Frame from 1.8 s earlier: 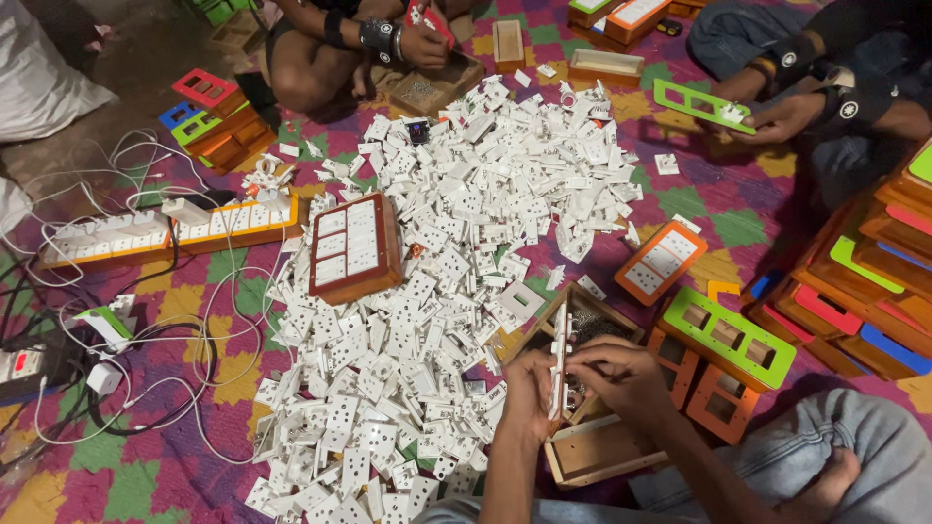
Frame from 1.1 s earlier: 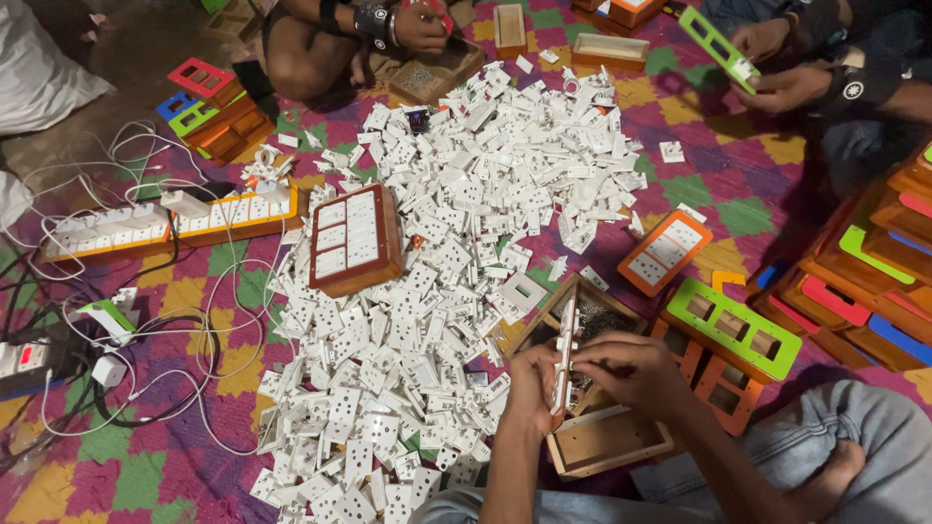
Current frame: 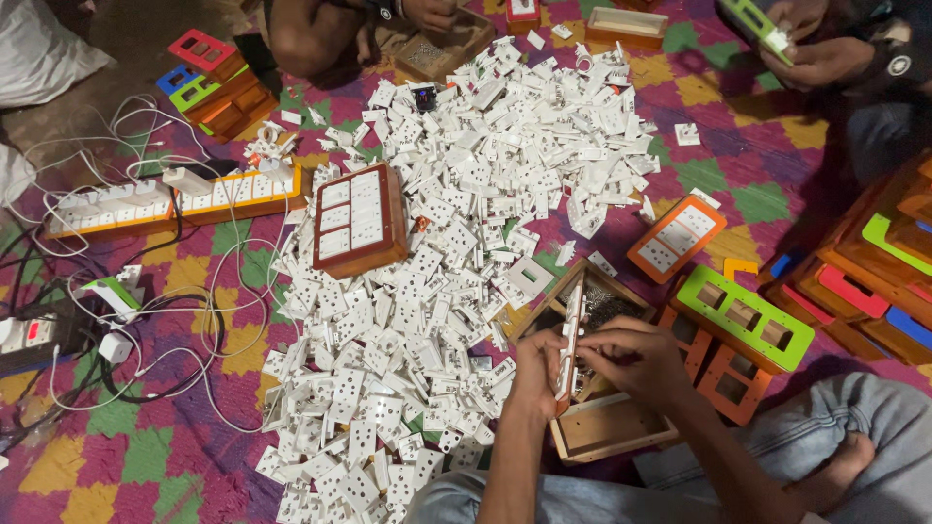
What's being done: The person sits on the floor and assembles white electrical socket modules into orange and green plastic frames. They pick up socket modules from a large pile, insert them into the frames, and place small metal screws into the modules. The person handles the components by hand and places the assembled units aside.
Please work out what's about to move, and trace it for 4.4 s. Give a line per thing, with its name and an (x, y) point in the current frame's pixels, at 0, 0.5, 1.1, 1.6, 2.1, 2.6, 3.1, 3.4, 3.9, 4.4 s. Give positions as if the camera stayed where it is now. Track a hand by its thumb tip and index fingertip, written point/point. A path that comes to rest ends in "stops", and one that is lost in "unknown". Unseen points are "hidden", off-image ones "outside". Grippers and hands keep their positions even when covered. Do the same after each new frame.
orange faceplate with white sockets: (569, 344) (569, 340) (562, 345) (554, 358) (557, 358) (556, 353) (561, 348) stops
left hand: (560, 336)/(579, 331) (558, 337)/(573, 331) (551, 339)/(573, 333) (542, 355)/(572, 339) (545, 361)/(576, 342) (541, 347)/(562, 345) (548, 343)/(575, 319) (551, 339)/(585, 317) stops
right hand: (583, 353)/(581, 338) (579, 353)/(581, 340) (588, 363)/(579, 346) (582, 382)/(575, 356) (576, 388)/(572, 362) (569, 371)/(571, 347) stops

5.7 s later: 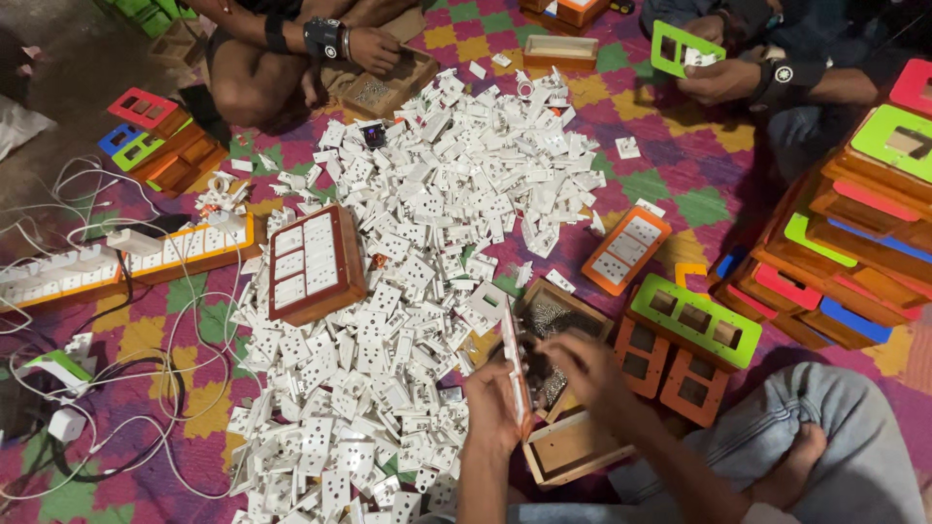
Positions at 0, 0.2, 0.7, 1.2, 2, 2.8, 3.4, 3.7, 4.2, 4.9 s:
orange faceplate with white sockets: (514, 364) (513, 354) (505, 349) (495, 350) (505, 340) (511, 347) (478, 347) (477, 348) (506, 363) (549, 367)
left hand: (506, 363)/(518, 353) (514, 363)/(497, 335) (524, 360)/(506, 333) (527, 365)/(482, 335) (549, 377)/(506, 344) (552, 386)/(510, 353) (518, 371)/(466, 344) (514, 372)/(464, 345) (499, 382)/(516, 374) (535, 403)/(557, 398)
right hand: (548, 362)/(539, 356) (561, 356)/(561, 343) (572, 358)/(576, 355) (591, 344)/(590, 336) (566, 375)/(568, 364) (565, 388)/(563, 377) (558, 404)/(547, 386) (555, 419)/(559, 416) (551, 405)/(549, 400) (558, 407)/(553, 402)

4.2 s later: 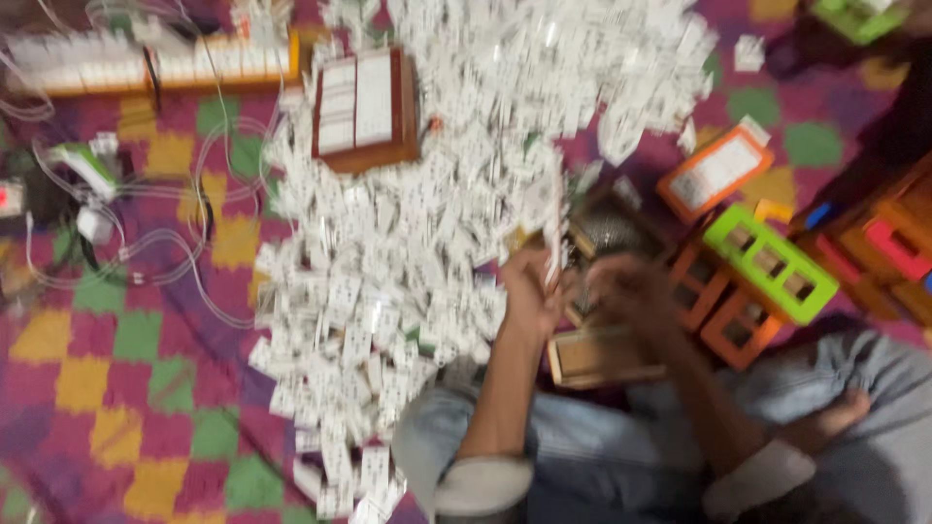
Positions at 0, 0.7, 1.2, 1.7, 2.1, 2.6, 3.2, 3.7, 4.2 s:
orange faceplate with white sockets: (556, 226) (606, 240) (600, 241) (591, 246) (592, 245) (595, 248) (589, 246) stops
left hand: (544, 244)/(563, 239) (576, 272)/(601, 272) (574, 273)/(603, 275) (571, 271)/(592, 269) (568, 273)/(593, 267) (572, 268)/(600, 261) (569, 268)/(596, 267) (567, 269)/(590, 269) (567, 265)/(588, 269)
right hand: (592, 278)/(591, 272) (606, 282)/(602, 275) (607, 281)/(610, 273) (618, 285)/(595, 281) (622, 283)/(601, 271) (609, 298)/(599, 269) (605, 289)/(600, 271) (604, 288)/(598, 266) (579, 296)/(590, 269)

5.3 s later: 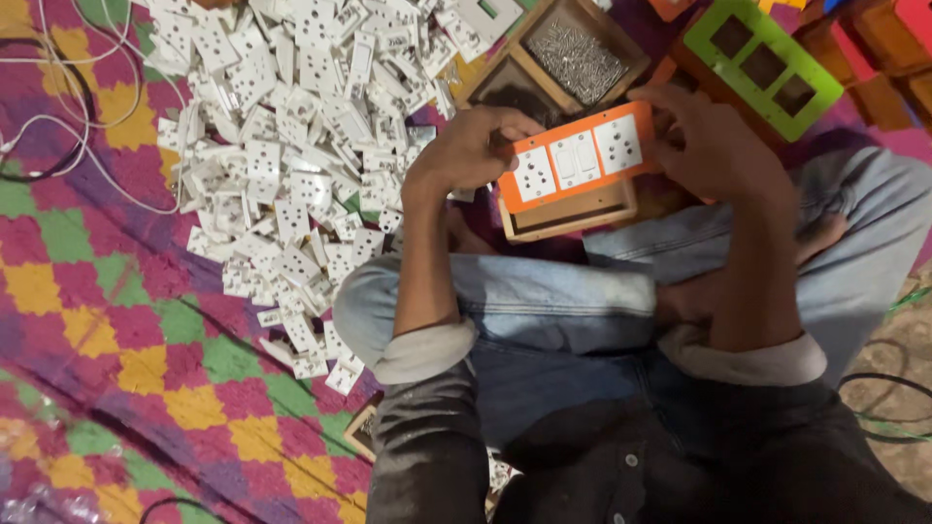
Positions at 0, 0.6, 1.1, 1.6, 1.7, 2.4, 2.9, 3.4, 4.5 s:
orange faceplate with white sockets: (578, 157) (571, 193) (620, 213) outside outside outside hidden hidden outside
open wooden box: (569, 213) (581, 216) (650, 200) outside outside outside outside outside outside
green three-slot faceplate: (762, 65) (762, 65) (762, 65) (762, 65) (762, 65) (762, 65) (762, 65) (762, 65) (818, 66)
open wooden box: (735, 90) (735, 90) (735, 90) (735, 90) (735, 90) (735, 90) (735, 90) (735, 90) (776, 92)
left hand: (510, 160)/(541, 132) (502, 175)/(495, 155) (467, 156)/(467, 153) (489, 147)/(488, 136) (490, 151)/(491, 139) (496, 151)/(495, 141) (501, 136)/(496, 132) (505, 120)/(500, 115) (504, 121)/(501, 102)
right hand: (650, 151)/(646, 94) (635, 208)/(617, 146) (667, 240)/(652, 163) outside outside outside outside outside (745, 63)/outside

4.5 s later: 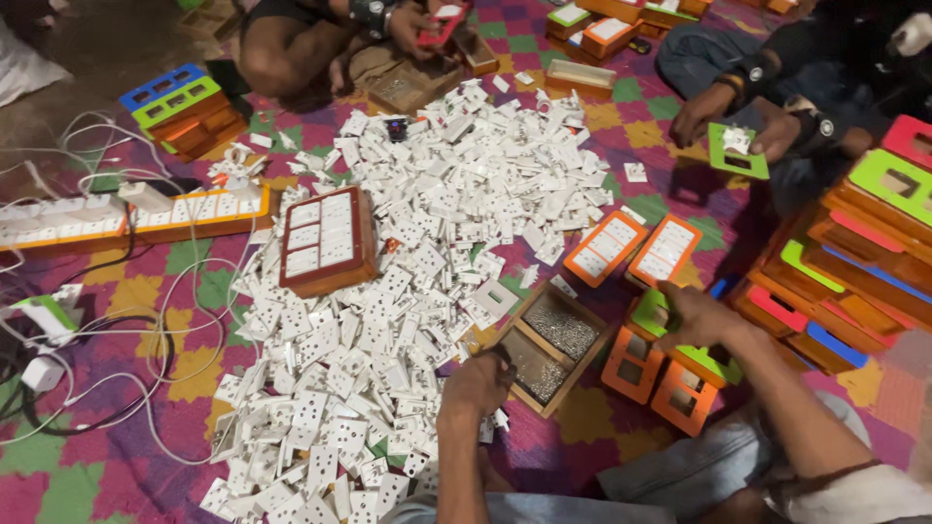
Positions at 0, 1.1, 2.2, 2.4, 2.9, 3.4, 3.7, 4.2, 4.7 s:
green three-slot faceplate: (687, 339) (613, 358) (593, 365) (514, 325) (373, 352) (386, 331) (484, 319) (540, 317) (478, 281)
open wooden box: (674, 355) (605, 337) (619, 376) (628, 372) (649, 373) (670, 376) stops
white socket module: hidden hidden hidden (475, 433) (475, 433) (475, 428) (542, 357) (538, 349) (481, 326)
left hand: (507, 380)/(502, 369) (553, 373)/(546, 351) (540, 367)/(535, 336) (474, 339)/(466, 319) (362, 347)/(349, 331) (367, 335)/(357, 313) (480, 325)/(476, 299) (540, 354)/(522, 318) (458, 321)/(460, 301)
right hand: (654, 346)/(658, 281) (655, 405)/(658, 316) (650, 409)/(658, 344) (661, 411)/(670, 358) (622, 406)/(627, 375) (483, 446)/(472, 416) (558, 366)/(549, 353) (556, 347)/(560, 339) (561, 345)/(564, 351)

